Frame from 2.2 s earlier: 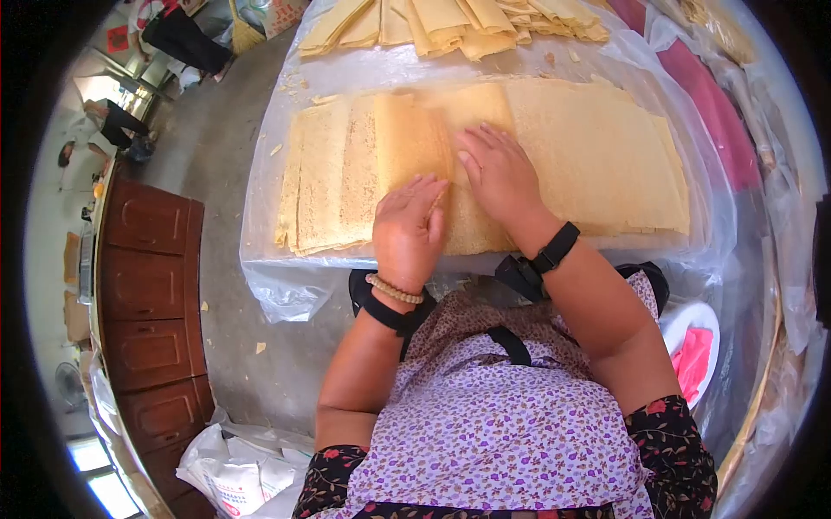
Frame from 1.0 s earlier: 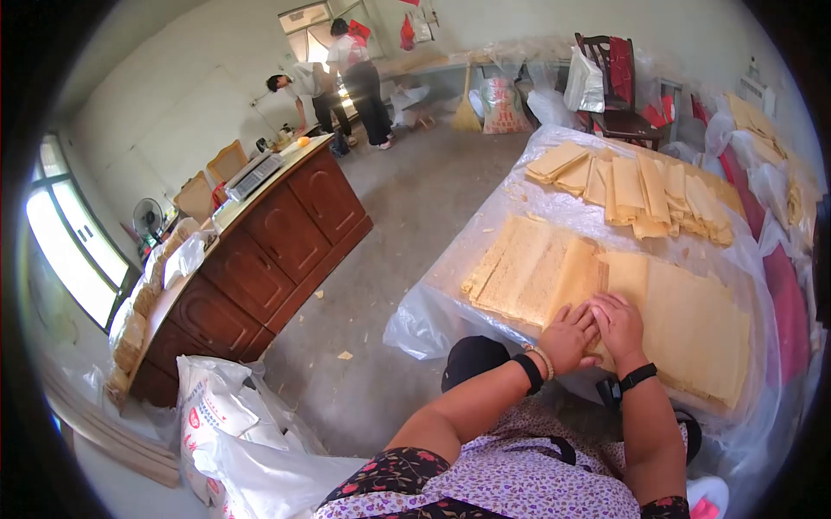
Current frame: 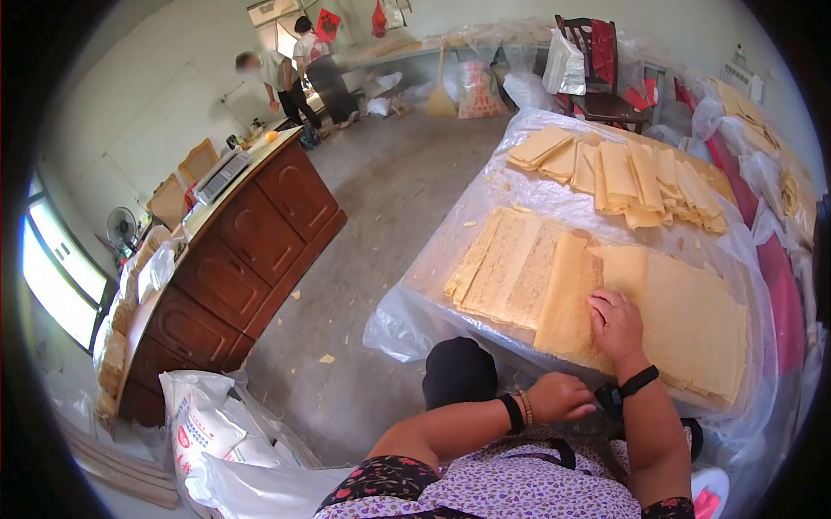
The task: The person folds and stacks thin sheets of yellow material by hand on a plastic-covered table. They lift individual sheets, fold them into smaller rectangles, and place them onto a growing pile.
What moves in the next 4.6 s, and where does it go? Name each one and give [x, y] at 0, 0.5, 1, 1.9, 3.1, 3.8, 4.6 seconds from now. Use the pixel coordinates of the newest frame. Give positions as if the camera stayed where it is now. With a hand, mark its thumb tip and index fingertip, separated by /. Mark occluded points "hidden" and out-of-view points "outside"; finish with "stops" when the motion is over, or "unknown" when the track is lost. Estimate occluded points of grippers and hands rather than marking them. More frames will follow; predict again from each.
thin yellow sheet with brown edge: [587, 296] [587, 294] [582, 290] [604, 321] [648, 331] [663, 337] [664, 341]
left hand: [590, 410]/[582, 402] [552, 306]/[544, 294] [556, 288]/[542, 288] [587, 318]/[578, 289] [629, 273]/[625, 264] [630, 297]/[623, 303] [630, 318]/[619, 320]
right hand: [597, 311]/[593, 301] [598, 311]/[594, 302] [595, 309]/[592, 299] [629, 380]/[648, 345] [676, 384]/[673, 369] [685, 385]/[693, 356] [700, 395]/[700, 361]

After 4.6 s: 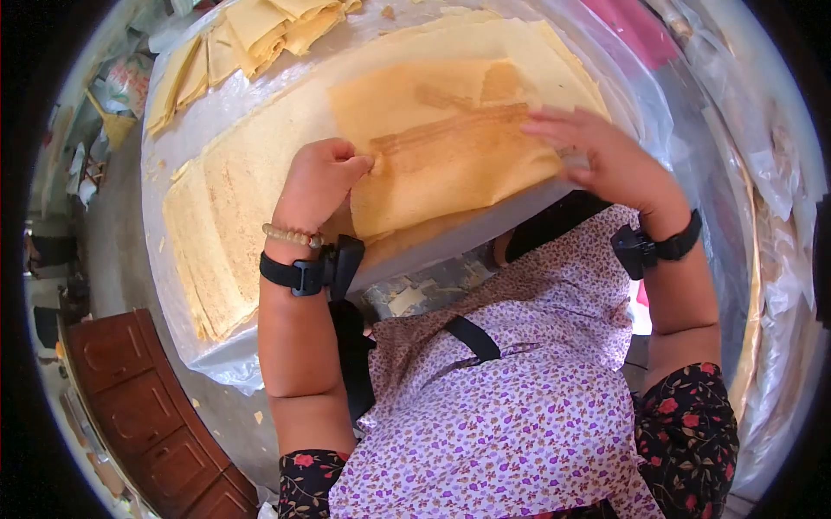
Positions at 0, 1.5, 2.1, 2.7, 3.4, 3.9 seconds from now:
thin yellow sheet with brown edge: [444, 145] [417, 140] [429, 145] [429, 142] [423, 123] [417, 120]
left hand: [367, 161]/[357, 175] [438, 234]/[447, 171] [407, 250]/[441, 198] [410, 227]/[428, 196] [373, 99]/[363, 105] [347, 105]/[333, 131]
right hand: [567, 169]/[529, 130] [474, 137]/[453, 107] [494, 133]/[476, 123] [498, 136]/[479, 122] [513, 62]/[508, 78] [503, 66]/[515, 74]

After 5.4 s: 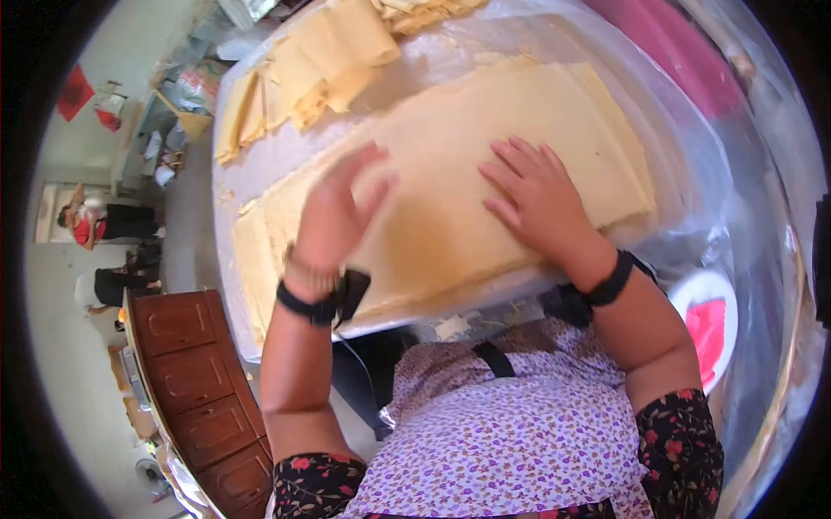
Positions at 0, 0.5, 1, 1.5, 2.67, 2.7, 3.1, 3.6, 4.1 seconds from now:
thin pale yellow sheet: [441, 188] [441, 188] [449, 179] [473, 173] [384, 213] [384, 213] [385, 213] [308, 222] [337, 262]
left hand: [388, 185]/[380, 158] [353, 323]/[338, 291] [315, 311]/[309, 301] [316, 296]/[321, 285] [296, 270]/[283, 254] [295, 271]/[281, 256] [397, 308]/[364, 271] [311, 290]/[323, 275] [341, 318]/[355, 290]
right hand: [493, 199]/[488, 168] [640, 166]/[644, 157] [633, 172]/[641, 174] [682, 117]/[663, 108] [408, 242]/[396, 207] [411, 241]/[399, 204] [417, 224]/[430, 209] [346, 271]/[359, 256] [345, 279]/[345, 266]

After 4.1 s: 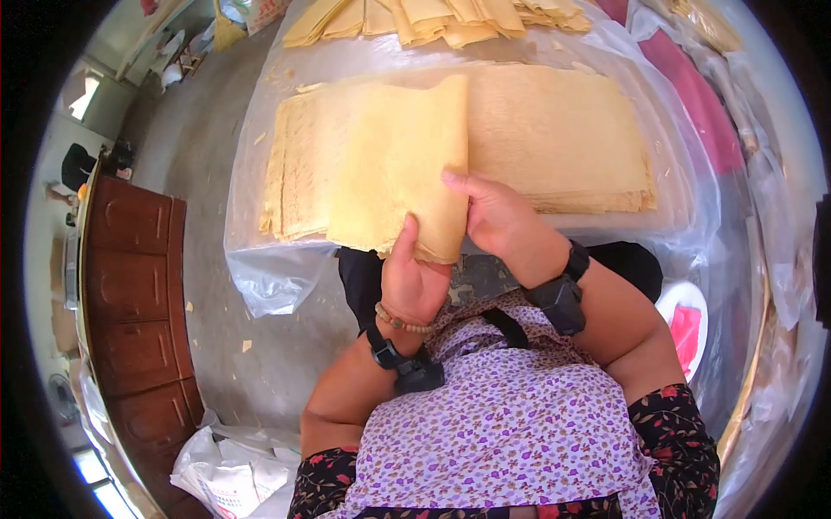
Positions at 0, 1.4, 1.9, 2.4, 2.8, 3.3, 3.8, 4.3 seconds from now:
thin pale yellow sheet: [403, 169] [462, 164] [449, 167] [441, 129] outside [456, 10] stops
left hand: [406, 217]/[427, 196] [378, 172]/[374, 186] [397, 170]/[382, 133] [365, 123]/[368, 84] [364, 186]/[366, 156] [405, 244]/[413, 195] [559, 198]/[565, 179] [524, 221]/[512, 166]
right hand: [445, 169]/[428, 166] [530, 144]/[536, 148] [479, 199]/[464, 152] [519, 146]/[495, 115] [485, 2]/[488, 1] [616, 203]/[602, 194] [637, 218]/[619, 199] [637, 217]/[620, 198]

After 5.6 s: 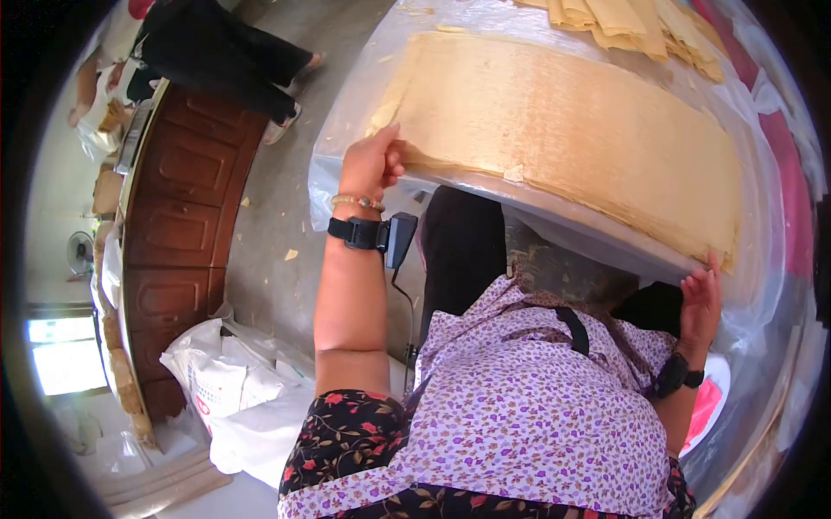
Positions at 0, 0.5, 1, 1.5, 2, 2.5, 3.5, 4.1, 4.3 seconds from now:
thin yellow sheet: [558, 130] [558, 130] [567, 123] [570, 106] [570, 123] [586, 123] [537, 118] [535, 114] [562, 105]
left hand: [396, 125]/[397, 145] [413, 123]/[406, 128] [404, 156]/[403, 148] [400, 152]/[404, 139] [425, 127]/[423, 120] [427, 104]/[424, 94] [430, 85]/[429, 70] [428, 76]/[427, 55] [426, 76]/[425, 55]
right hand: [711, 274]/[711, 253] [633, 206]/[621, 195] [386, 140]/[410, 123] [423, 94]/[439, 101] [426, 111]/[454, 123] [454, 90]/[478, 109] [427, 54]/[468, 50] [470, 46]/[493, 62] [522, 38]/[544, 60]

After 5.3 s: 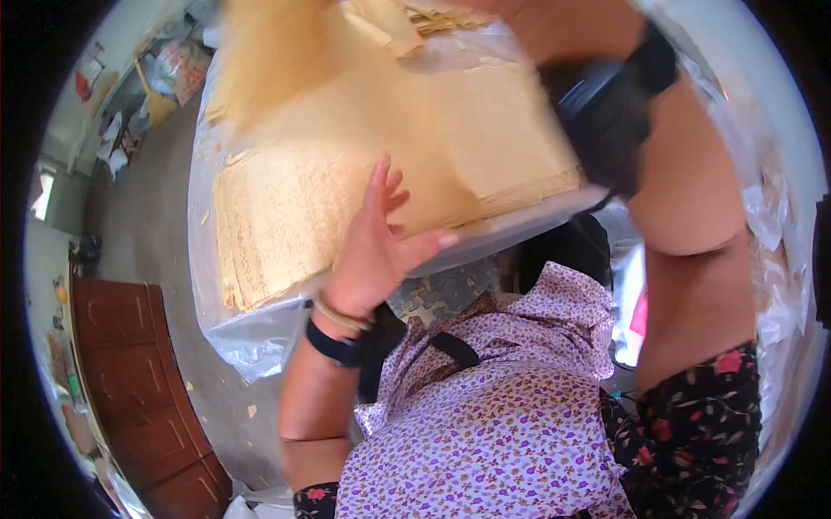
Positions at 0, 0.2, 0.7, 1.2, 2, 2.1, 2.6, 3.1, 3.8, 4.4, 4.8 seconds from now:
thin yellow sheet: [364, 91] [388, 148] [470, 107] [478, 87] [448, 57] [444, 48] [432, 34] [456, 135] [396, 191] [428, 155] [398, 156]
left hand: [447, 238]/[384, 164] [375, 202]/[378, 212] [377, 64]/[371, 70] [366, 26]/[364, 35] outside outside outside [254, 188]/[258, 176] [277, 284]/[271, 275] [332, 232]/[341, 225] [342, 221]/[362, 233]
right hand: outside [377, 335]/[377, 323] [473, 164]/[478, 139] [512, 139]/[516, 124] [521, 143]/[525, 117] [517, 124]/[519, 100] [514, 119]/[517, 92] [583, 96]/[541, 99] [596, 159]/[591, 152] [371, 208]/[367, 203] [357, 239]/[350, 217]

